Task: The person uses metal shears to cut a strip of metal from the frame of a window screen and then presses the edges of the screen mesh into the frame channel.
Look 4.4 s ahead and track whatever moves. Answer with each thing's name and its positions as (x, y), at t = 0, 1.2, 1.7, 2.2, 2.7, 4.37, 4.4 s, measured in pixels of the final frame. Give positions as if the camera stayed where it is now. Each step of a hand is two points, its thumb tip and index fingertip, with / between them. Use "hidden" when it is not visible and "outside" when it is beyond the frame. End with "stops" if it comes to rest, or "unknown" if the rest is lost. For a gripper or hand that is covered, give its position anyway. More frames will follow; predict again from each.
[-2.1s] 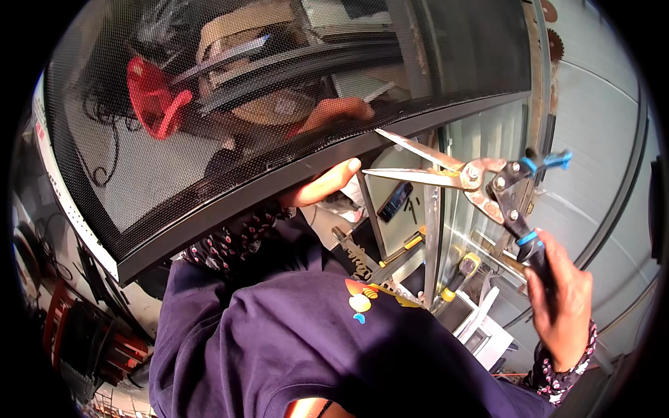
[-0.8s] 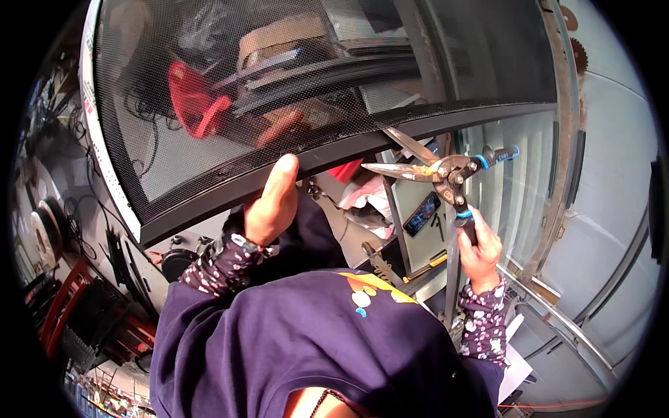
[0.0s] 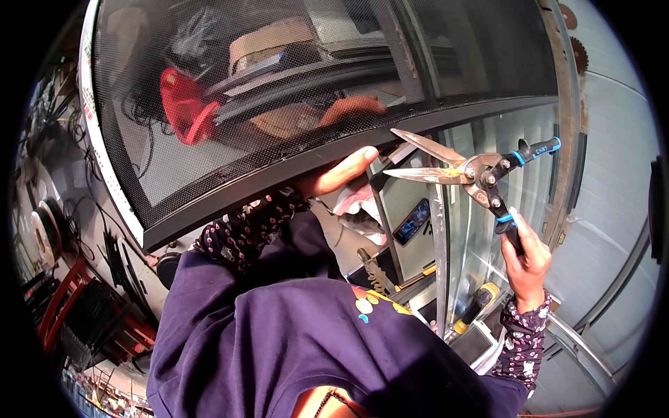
metal shears with blue and black handles: (477, 173) (460, 159) (445, 159) (459, 189) (467, 191) (492, 213) (493, 214)
black-framed mesh window screen: (298, 63) (285, 78) (278, 76) (303, 44) (278, 36) outside outside
left hand: (361, 155)/(359, 166) (356, 139)/(367, 119) (355, 143)/(361, 128) (380, 147)/(380, 115) (325, 146)/(323, 143) (327, 125)/(339, 118) (330, 122)/(343, 117)
right hand: (511, 231)/(515, 205) (480, 183)/(481, 163) (468, 185)/(467, 165) (483, 232)/(490, 216) (483, 247)/(495, 230) (473, 244)/(480, 243) (473, 244)/(481, 243)

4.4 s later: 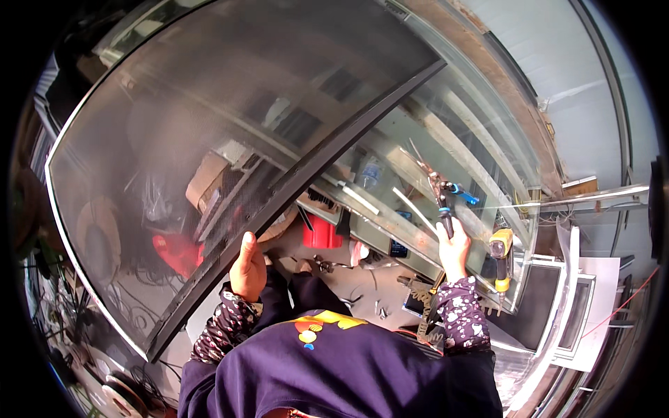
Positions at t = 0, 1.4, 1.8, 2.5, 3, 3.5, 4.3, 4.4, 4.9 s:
metal shears with blue and black handles: (438, 185) (386, 161) (394, 167) (462, 195) (524, 250) (509, 253) (495, 266) (494, 265) (490, 279)
black-framed mesh window screen: (214, 113) (291, 119) (325, 118) (303, 111) (435, 187) (431, 191) (413, 210) stops
left hand: (245, 234)/(252, 224) (130, 246)/(134, 244) (122, 174)/(126, 176) (117, 162)/(122, 162) (448, 249)/(463, 239) (451, 252)/(461, 241) (432, 271)/(444, 257) stops
right hand: (440, 222)/(447, 215) (407, 207)/(414, 197) (403, 222)/(412, 215) (454, 251)/(459, 245) (502, 279)/(509, 273) (525, 289)/(529, 277) (529, 292)/(528, 278) (531, 289)/(530, 276) (497, 310)/(503, 300)

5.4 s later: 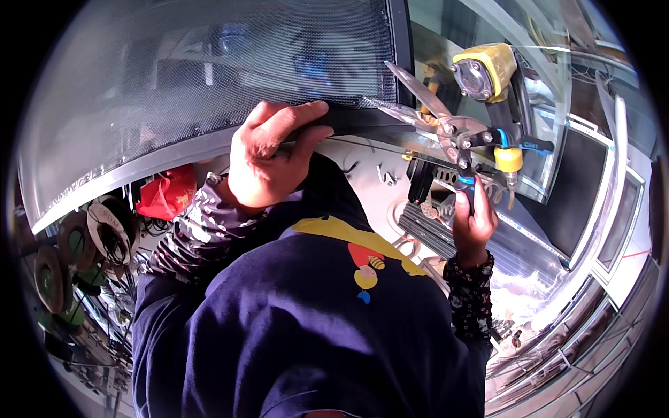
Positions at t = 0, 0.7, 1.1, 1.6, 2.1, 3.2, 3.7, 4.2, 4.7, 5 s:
metal shears with blue and black handles: (456, 134) (467, 122) (484, 110) (484, 105) (483, 112) (482, 161) (481, 179) (468, 244) (457, 217) (461, 194)
black-framed mesh window screen: (199, 57) (189, 65) (192, 68) (191, 65) (190, 63) (177, 64) (178, 88) (189, 90) (207, 98) (212, 104)
left hand: (322, 127)/(325, 105) (327, 126)/(326, 103) (332, 127)/(335, 99) (335, 129)/(338, 101) (333, 127)/(334, 102) (258, 126)/(278, 140) (254, 164)/(279, 160) (317, 178)/(339, 173) (323, 181)/(343, 176) (326, 177)/(347, 175)
right hand: (460, 188)/(473, 171) (481, 178)/(492, 157) (511, 172)/(518, 144) (516, 159)/(519, 132) (511, 173)/(519, 145) (477, 233)/(485, 219) (468, 257)/(482, 243) (470, 335)/(500, 302) (508, 332)/(523, 281) (541, 321)/(546, 252)

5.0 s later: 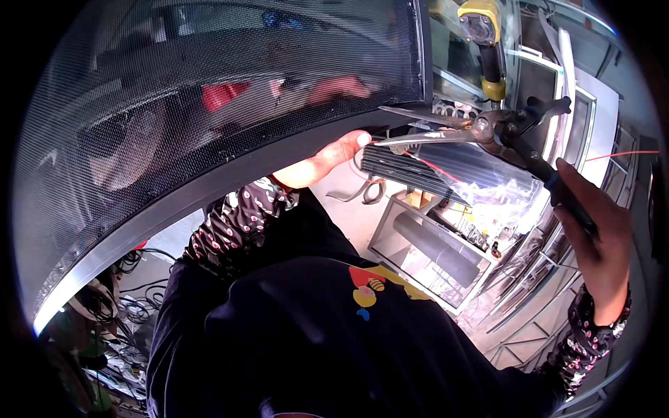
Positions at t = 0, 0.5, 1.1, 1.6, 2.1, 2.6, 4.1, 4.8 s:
metal shears with blue and black handles: (493, 131) (494, 127) (484, 121) (448, 173) (400, 167) (415, 185) (473, 151) (457, 131)
black-framed mesh window screen: (193, 84) (194, 78) (187, 74) (190, 68) (184, 54) (182, 56) (180, 78) (188, 92)
left hand: (363, 135)/(371, 129) (373, 139)/(375, 130) (359, 134)/(366, 126) (355, 145)/(357, 133) (324, 129)/(323, 132) (342, 141)/(341, 130) (349, 146)/(354, 132) (354, 158)/(367, 153)
right hand: (569, 208)/(567, 163) (569, 202)/(564, 161) (576, 196)/(567, 151) (467, 237)/(482, 210) (399, 212)/(419, 194) (432, 241)/(447, 217) (518, 210)/(523, 174) (503, 174)/(501, 146)

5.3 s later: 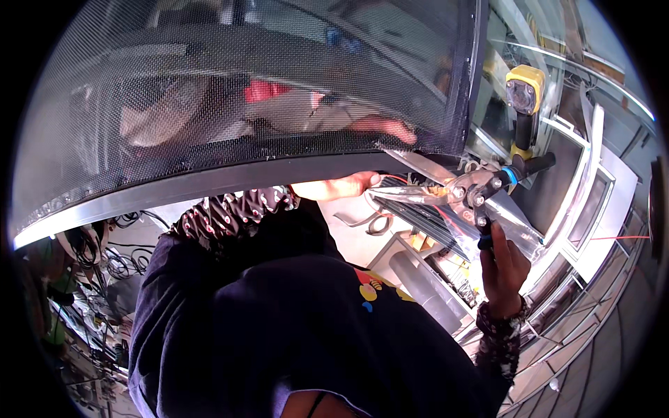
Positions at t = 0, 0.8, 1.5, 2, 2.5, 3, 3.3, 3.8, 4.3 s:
metal shears with blue and black handles: (467, 193) (469, 194) (462, 197) (425, 187) (461, 174) (447, 186) (440, 193) (431, 179) (429, 164)
black-framed mesh window screen: (235, 73) (210, 64) (216, 66) (194, 70) (180, 73) (190, 80) (176, 87) (177, 81) (156, 91)
left hand: (374, 177)/(377, 175) (293, 143)/(300, 117) (269, 143)/(309, 127) (290, 163)/(315, 139) (272, 170)/(284, 150) (234, 187)/(251, 167) (118, 161)/(165, 116) (126, 167)/(166, 120) (121, 163)/(175, 132)
right hand: (485, 243)/(496, 218) (495, 257)/(502, 223) (498, 261)/(498, 229) (423, 230)/(434, 210) (505, 229)/(498, 201) (499, 249)/(496, 216) (485, 272)/(480, 232) (464, 241)/(467, 208) (483, 226)/(473, 192)

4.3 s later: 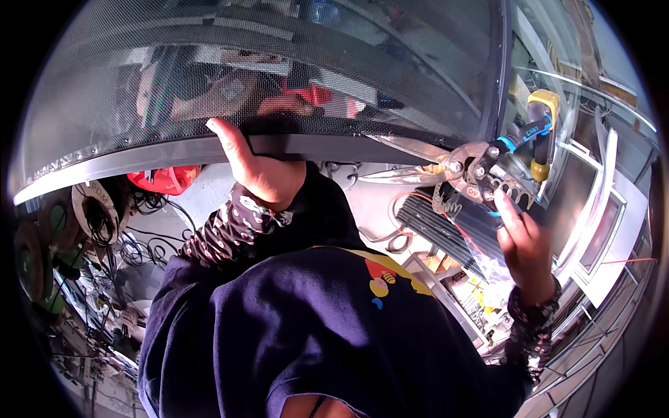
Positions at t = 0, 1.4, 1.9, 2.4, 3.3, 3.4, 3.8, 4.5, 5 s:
metal shears with blue and black handles: (465, 168) (454, 172) (452, 175) (469, 205) (431, 195) (429, 223) (475, 176) (533, 119) (593, 95)
black-framed mesh window screen: (256, 61) (236, 78) (248, 75) (288, 57) (242, 41) (238, 29) (249, 17) outside outside
left hand: (207, 114)/(262, 102) (206, 128)/(262, 89) (211, 130)/(268, 88) (269, 116)/(327, 88) (243, 113)/(304, 97) (190, 123)/(242, 96) (96, 137)/(113, 126) (176, 68)/(185, 56) (543, 403)/(553, 390)
right hand: (508, 224)/(501, 193) (500, 241)/(494, 208) (488, 230)/(484, 203) (489, 299)/(499, 244) (423, 250)/(439, 230) (418, 261)/(436, 245) (415, 201)/(445, 192) (472, 169)/(515, 155) (542, 137)/(567, 118)

